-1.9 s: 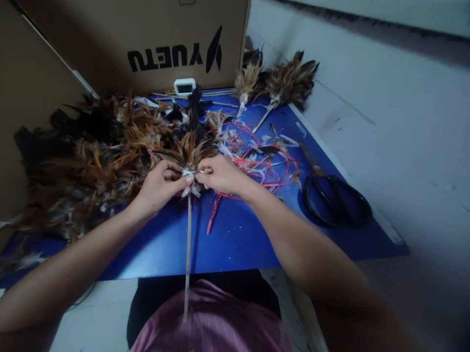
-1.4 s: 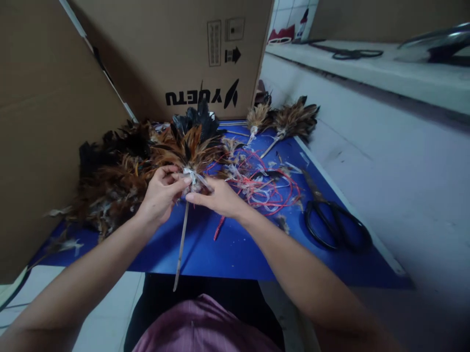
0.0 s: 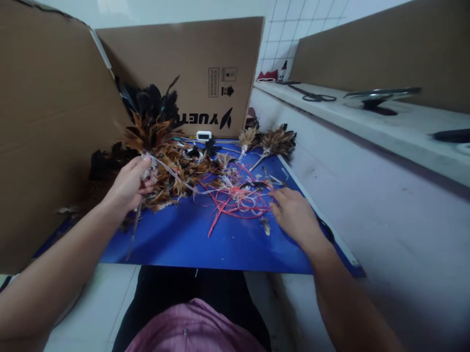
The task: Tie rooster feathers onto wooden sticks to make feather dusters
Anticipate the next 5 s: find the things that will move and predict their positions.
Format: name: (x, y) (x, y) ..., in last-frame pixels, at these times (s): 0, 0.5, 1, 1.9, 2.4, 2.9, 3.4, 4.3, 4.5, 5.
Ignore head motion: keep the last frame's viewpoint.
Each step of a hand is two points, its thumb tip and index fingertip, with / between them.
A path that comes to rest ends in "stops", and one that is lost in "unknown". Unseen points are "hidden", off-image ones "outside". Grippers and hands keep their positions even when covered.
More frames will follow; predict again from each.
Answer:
feather duster with black and brown feathers on a wooden stick: (149, 156) (144, 157) (144, 161) (146, 175) (158, 179) (166, 179) (171, 183) (147, 163) (141, 162) (124, 156)
large black-handled scissors: (324, 227) (297, 212) (308, 237) (181, 253) (186, 248) (190, 245) (195, 241) (290, 225) stops
strip of white plastic string: (176, 177) (178, 176) (179, 180) (191, 192) (198, 200) (201, 202) (200, 204) (194, 236) stops
left hand: (155, 157)/(152, 166) (149, 156)/(149, 167) (145, 158)/(153, 166) (146, 175)/(147, 186) (158, 179)/(158, 190) (165, 182)/(166, 192) (172, 185)/(171, 193) (149, 171)/(157, 173) (144, 167)/(151, 172) (128, 160)/(127, 169)
right hand: (271, 203)/(268, 198) (302, 224)/(307, 215) (293, 252)/(288, 230) (178, 252)/(167, 247) (187, 234)/(170, 242) (192, 230)/(174, 237) (197, 225)/(179, 235) (289, 230)/(287, 213) (291, 229)/(287, 217) (190, 228)/(183, 229)

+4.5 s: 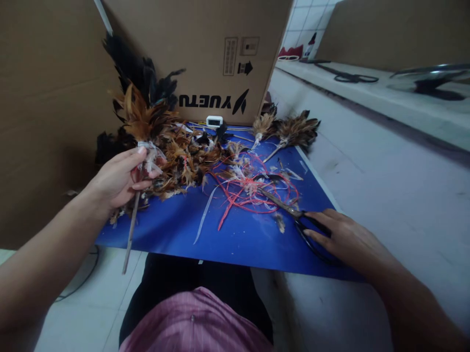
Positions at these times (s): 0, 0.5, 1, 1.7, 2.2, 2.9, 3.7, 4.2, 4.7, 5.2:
feather duster with black and brown feathers on a wooden stick: (146, 145) (127, 136) (104, 118) (121, 131) (128, 129) (136, 140) (182, 145) (231, 132) (252, 135) (255, 134)
small tuft of brown feathers: hidden hidden hidden hidden hidden hidden hidden hidden (170, 128) (189, 103)
left hand: (150, 151)/(158, 157) (133, 142)/(131, 152) (110, 126)/(114, 139) (125, 138)/(128, 145) (132, 137)/(134, 145) (142, 148)/(142, 155) (190, 148)/(186, 157) (214, 129)/(215, 139) (174, 131)/(172, 128) (186, 112)/(190, 109)
right hand: (308, 227)/(303, 213) (199, 219)/(191, 220) (131, 193)/(129, 191) (185, 193)/(176, 190) (165, 171)/(172, 172) (174, 198)/(176, 200) (208, 180)/(204, 174) (216, 182)/(217, 182) (231, 180)/(231, 179) (232, 178)/(231, 177)

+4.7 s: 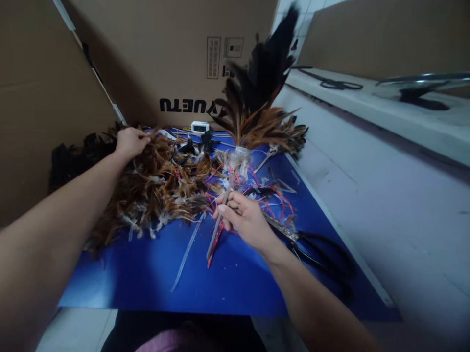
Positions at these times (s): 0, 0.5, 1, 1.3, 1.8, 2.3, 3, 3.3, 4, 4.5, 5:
feather duster with black and brown feathers on a wooden stick: (241, 152) (244, 151) (241, 153) (238, 153) (226, 154) (218, 159) (204, 166) (204, 166) (181, 161) (97, 130) (115, 140)
small tuft of brown feathers: (147, 139) (163, 112) (205, 146) (200, 145) (210, 138) (205, 145) hidden hidden hidden hidden hidden
small tuft of brown feathers: hidden hidden hidden hidden hidden hidden hidden hidden hidden (158, 176) (175, 149)
left hand: (151, 141)/(148, 138) (161, 123)/(165, 120) (205, 168)/(209, 159) (210, 170)/(201, 171) (219, 172)/(209, 173) (218, 175)/(205, 180) (208, 182)/(193, 184) (206, 182)/(195, 187) (184, 176)/(183, 174) (114, 154)/(112, 150) (127, 157)/(124, 154)
right hand: (218, 206)/(218, 204) (218, 205)/(218, 202) (218, 207)/(217, 202) (216, 209)/(215, 204) (208, 216)/(209, 214) (203, 223)/(205, 222) (194, 230)/(197, 228) (193, 229)/(197, 229) (198, 207)/(194, 213) (161, 184)/(159, 184) (175, 158)/(178, 161)

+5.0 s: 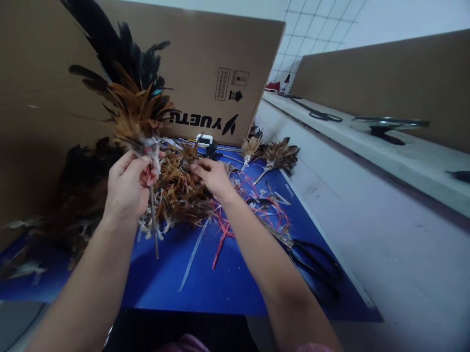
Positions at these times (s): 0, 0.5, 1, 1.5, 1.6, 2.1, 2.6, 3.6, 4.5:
feather duster with black and brown feathers on a wooden stick: (148, 147) (177, 162) (179, 166) (181, 169) (182, 169) (184, 171) (182, 171) (169, 164) (173, 163)
small tuft of brown feathers: hidden hidden hidden hidden hidden hidden hidden (213, 175) (219, 134)
left hand: (154, 162)/(153, 159) (179, 174)/(173, 176) (185, 178)/(183, 180) (181, 178)/(183, 184) (182, 176)/(185, 181) (185, 177)/(188, 178) (184, 176)/(185, 177) (175, 171)/(174, 175) (180, 169)/(178, 173)
right hand: (190, 166)/(191, 169) (187, 167)/(194, 168) (182, 169)/(191, 173) (180, 171)/(190, 173) (180, 171)/(191, 173) (183, 172)/(192, 172) (182, 171)/(190, 174) (215, 159)/(214, 160) (202, 157)/(208, 161)

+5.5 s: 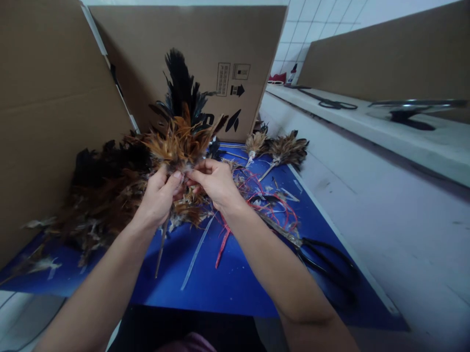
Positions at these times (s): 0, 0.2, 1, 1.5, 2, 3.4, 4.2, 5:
feather duster with black and brown feathers on a wooden stick: (180, 167) (182, 169) (182, 167) (184, 167) (183, 168) (186, 172) (161, 166) (164, 170)
left hand: (187, 173)/(182, 176) (187, 175)/(183, 179) (188, 180)/(189, 178) (182, 173)/(187, 169) (180, 170)/(187, 177) (190, 177)/(191, 184) (165, 169)/(160, 174) (169, 174)/(162, 179)
right hand: (179, 169)/(192, 172) (180, 171)/(192, 173) (180, 176)/(182, 175) (182, 173)/(186, 177) (183, 173)/(185, 173) (186, 180)/(190, 178) (200, 204)/(199, 207) (190, 216)/(195, 220)

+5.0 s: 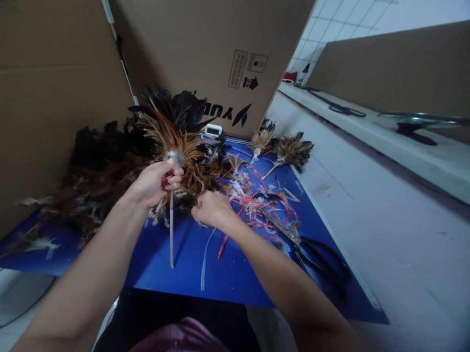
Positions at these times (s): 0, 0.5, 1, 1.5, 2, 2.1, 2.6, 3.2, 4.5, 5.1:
feather duster with black and brown feathers on a wooden stick: (173, 157) (173, 158) (188, 164) (193, 168) (199, 169) (200, 169) (189, 158) (216, 159) (213, 171) (208, 173)
small tuft of brown feathers: (198, 210) (223, 142) (212, 155) (215, 158) hidden hidden hidden hidden hidden hidden
left hand: (178, 162)/(171, 166) (179, 162)/(172, 167) (195, 172)/(193, 180) (199, 175)/(204, 184) (199, 174)/(205, 183) (204, 174)/(205, 184) (197, 162)/(191, 173) (217, 177)/(214, 178) (216, 178)/(214, 188) (213, 181)/(204, 188)
right hand: (195, 207)/(199, 211) (219, 164)/(226, 164) (197, 167)/(199, 173) (198, 167)/(203, 178) (205, 170)/(207, 178) (206, 170)/(207, 178) (218, 155)/(221, 166) (209, 151)/(203, 160) (206, 161)/(195, 171) (200, 160)/(191, 172)

